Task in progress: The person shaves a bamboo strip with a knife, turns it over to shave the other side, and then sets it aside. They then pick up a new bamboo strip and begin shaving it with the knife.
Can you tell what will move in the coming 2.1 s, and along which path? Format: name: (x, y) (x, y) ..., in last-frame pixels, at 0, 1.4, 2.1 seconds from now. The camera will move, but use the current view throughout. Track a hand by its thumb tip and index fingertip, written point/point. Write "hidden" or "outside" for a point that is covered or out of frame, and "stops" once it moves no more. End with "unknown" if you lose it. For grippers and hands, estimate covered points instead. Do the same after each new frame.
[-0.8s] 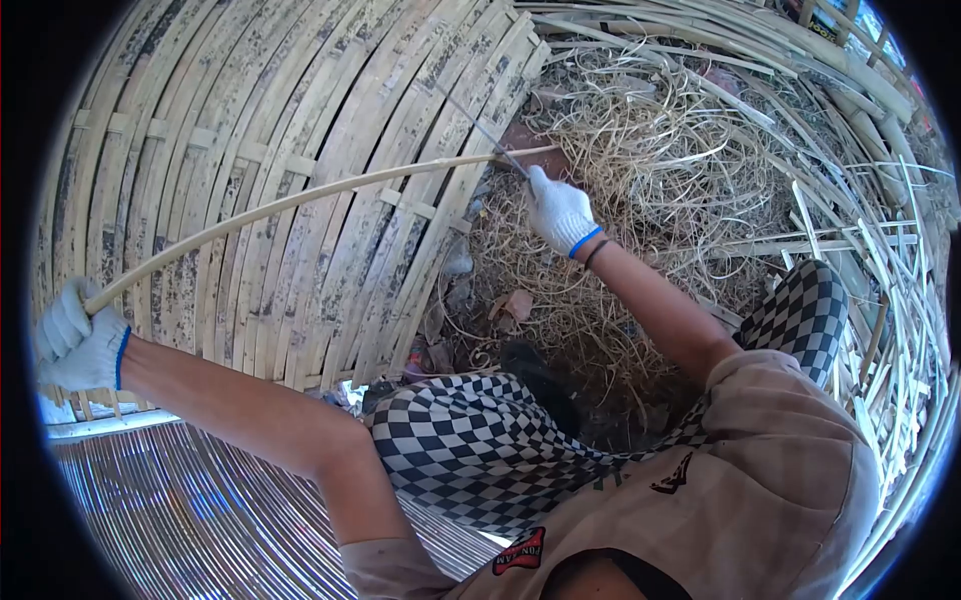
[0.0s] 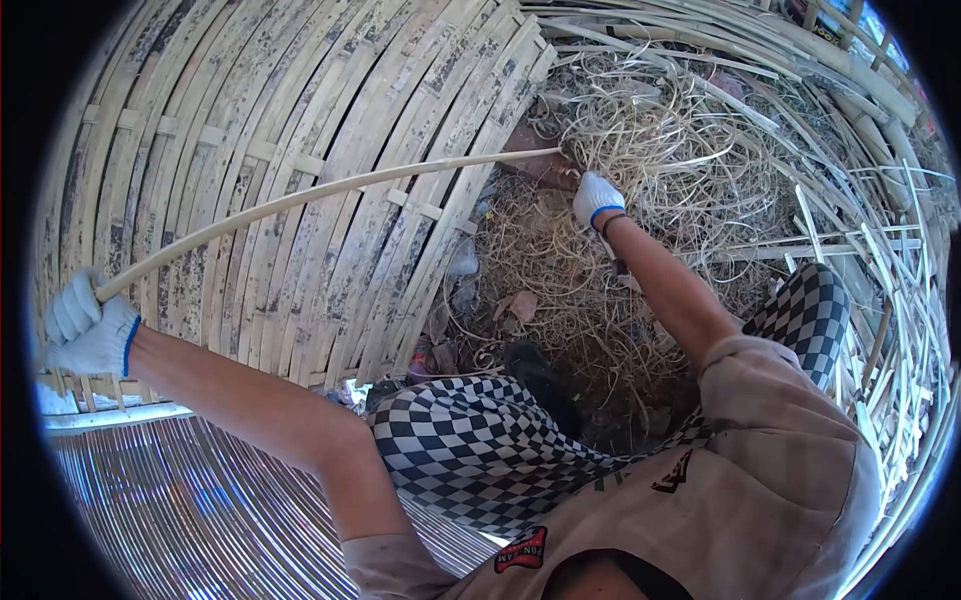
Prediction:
long bamboo strip: (308, 195) (237, 239) (281, 214)
long-bladed knife: (572, 167) (582, 261) (554, 224)
right hand: (583, 192)/(587, 187) (585, 325)/(591, 318) (571, 276)/(582, 259)

